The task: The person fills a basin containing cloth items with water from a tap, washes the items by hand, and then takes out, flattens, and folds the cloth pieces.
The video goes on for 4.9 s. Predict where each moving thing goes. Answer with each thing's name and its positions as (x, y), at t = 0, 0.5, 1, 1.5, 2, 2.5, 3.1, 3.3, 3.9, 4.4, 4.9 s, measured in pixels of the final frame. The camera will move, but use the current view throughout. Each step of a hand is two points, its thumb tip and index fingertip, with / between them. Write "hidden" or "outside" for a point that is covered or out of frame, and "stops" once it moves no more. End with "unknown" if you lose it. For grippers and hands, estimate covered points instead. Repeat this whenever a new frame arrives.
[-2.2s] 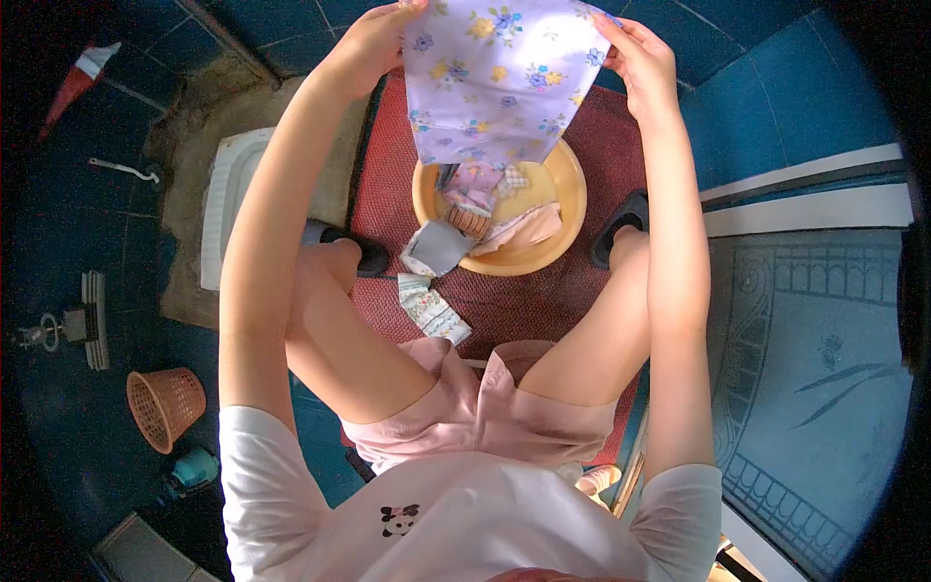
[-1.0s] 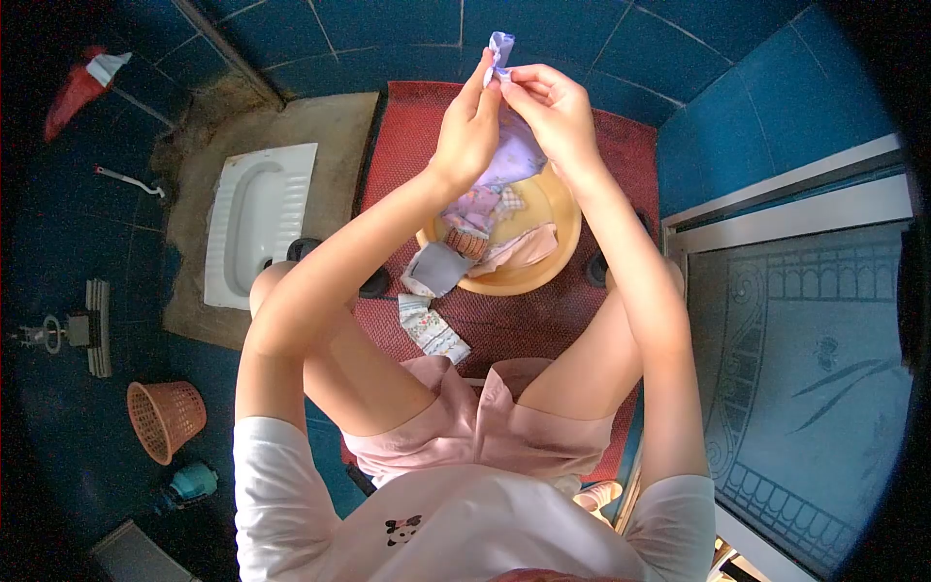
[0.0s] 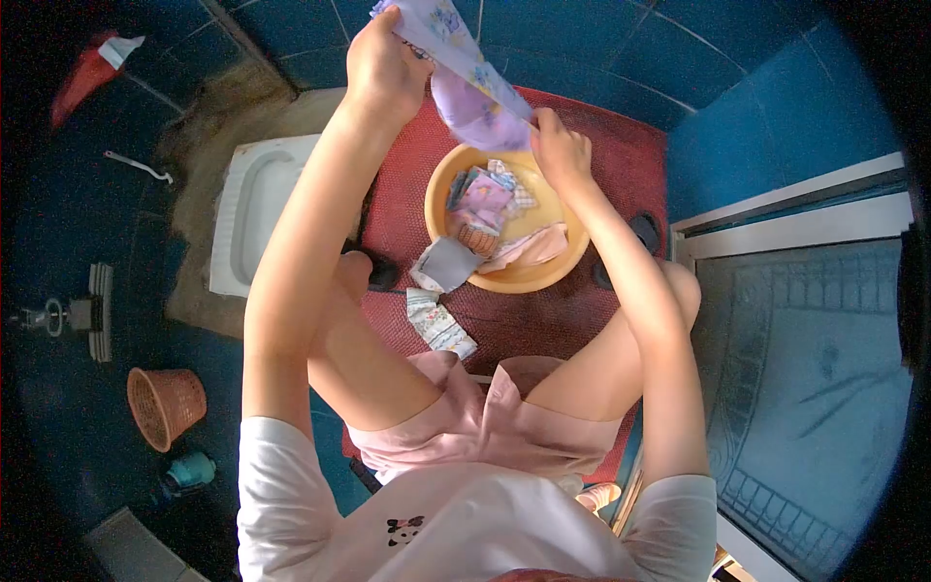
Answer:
lavender cloth with blue and yellow flowers: (468, 76) (455, 75) (467, 104) (469, 102) (484, 178) (463, 206) stops
white cloth with patterned bands: (439, 323) (439, 323) (439, 323) (439, 323) (439, 323) (439, 323) (441, 254) (434, 222) (484, 159) (468, 170) (468, 170)
plain pale pink cloth: (528, 247) (528, 247) (528, 247) (528, 247) (528, 247) (528, 247) (528, 247) (528, 247) (528, 247) (528, 247) (521, 227)
left hand: (395, 4)/outside (430, 21)/(461, 25) (408, 20)/(449, 14) (449, 44)/(480, 51) (485, 178)/(488, 171) (418, 206)/(413, 204) (429, 245)/(430, 239) (431, 229)/(437, 225) (471, 181)/(472, 183) (425, 209)/(421, 204) (453, 167)/(447, 165)
right hand: (531, 132)/(537, 123) (488, 148)/(496, 112) (494, 161)/(493, 148) (484, 144)/(484, 119) (508, 141)/(509, 136) (494, 207)/(502, 199) (479, 217)/(480, 214) (459, 224)/(463, 203) (496, 138)/(497, 131) (523, 187)/(517, 176) (526, 173)/(526, 172)

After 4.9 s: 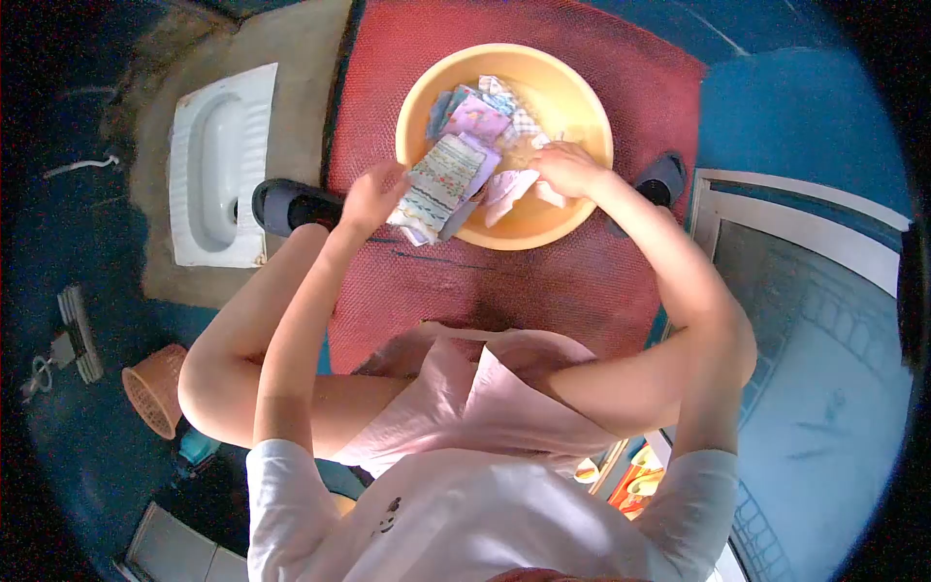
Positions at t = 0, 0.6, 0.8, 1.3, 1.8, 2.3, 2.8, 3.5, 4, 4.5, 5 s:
plain pale pink cloth: (524, 185) (541, 169) (518, 167) (450, 202) (421, 184) (397, 169) (392, 156) (371, 184) (371, 184) hidden hidden
pink floral cloth: (477, 119) (477, 119) (477, 119) (477, 119) (477, 119) (477, 119) (445, 118) (491, 92) (471, 135) (423, 179) (425, 204)
left hand: (409, 181)/(401, 171) (507, 188)/(509, 178) (490, 175)/(482, 168) (424, 209)/(414, 201) (361, 146)/(347, 155) (340, 130)/(354, 127) (333, 143)/(328, 148) (351, 164)/(316, 147) (340, 193)/(358, 182) (350, 174)/(349, 171) (320, 125)/(324, 122)
right hand: (544, 176)/(545, 173) (579, 195)/(567, 169) (564, 187)/(554, 161) (492, 163)/(484, 149) (380, 142)/(412, 121) (359, 113)/(370, 106) (409, 88)/(417, 74) (453, 60)/(429, 4) (419, 55)/outside (429, 66)/(440, 47) (417, 71)/(427, 65)

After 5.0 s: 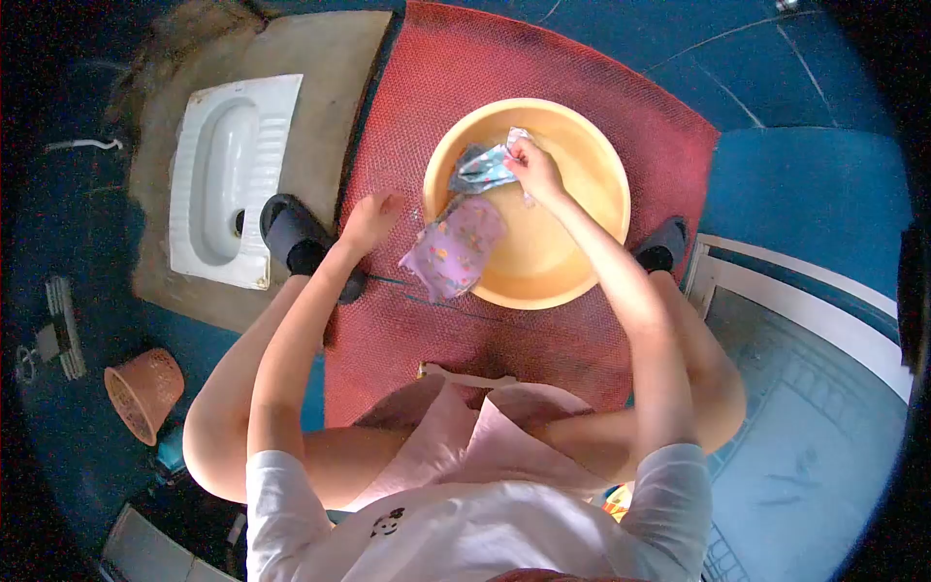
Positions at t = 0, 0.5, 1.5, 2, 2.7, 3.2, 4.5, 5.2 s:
teal floral cloth: (486, 167) (522, 259) (574, 308) (492, 309) (460, 237) (432, 325) hidden hidden
light blue patterned cloth: hidden (471, 253) (471, 253) (471, 253) (508, 171) (531, 257) (483, 251) (487, 303)
white plaid cloth: (519, 140) (519, 140) (519, 140) (519, 140) (519, 140) (519, 140) (536, 169) (504, 244)
left hand: (397, 207)/(398, 200) (512, 251)/(536, 251) (504, 320)/(509, 305) (433, 330)/(431, 322) (497, 241)/(503, 217) (437, 268)/(486, 271) (479, 265)/(463, 221) (551, 251)/(556, 245)
right hand: (504, 164)/(515, 159) (537, 278)/(559, 277) (628, 283)/(624, 275) (533, 270)/(534, 257) (515, 183)/(520, 178) (533, 288)/(528, 261) (556, 186)/(572, 186) (561, 271)/(555, 266)

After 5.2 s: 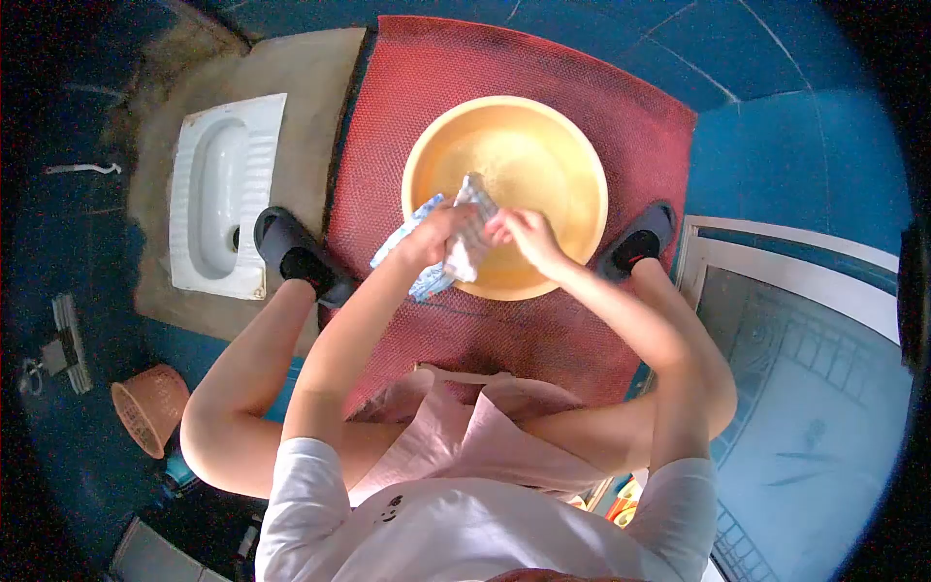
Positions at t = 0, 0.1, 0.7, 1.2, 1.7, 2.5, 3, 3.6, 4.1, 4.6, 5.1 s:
white plaid cloth: (470, 228) (470, 232) (451, 232) (438, 242) (441, 247) (428, 236) (431, 236) (433, 232) (436, 231) (434, 242) (435, 248)
left hand: (477, 208)/(485, 204) (475, 218)/(485, 209) (431, 238)/(443, 238) (395, 238)/(383, 229) (420, 281)/(423, 253) (364, 232)/(367, 224) (367, 234)/(365, 231) (366, 227)/(361, 221) (378, 254)/(365, 250) (386, 284)/(391, 250) (397, 258)/(398, 262)
right hand: (494, 228)/(490, 226) (507, 214)/(511, 191) (518, 198)/(508, 197) (502, 209)/(509, 196) (471, 244)/(464, 232) (463, 183)/(460, 180) (468, 180)/(462, 178) (471, 179)/(458, 175) (480, 172)/(472, 172) (487, 212)/(486, 215) (472, 227)/(477, 238)

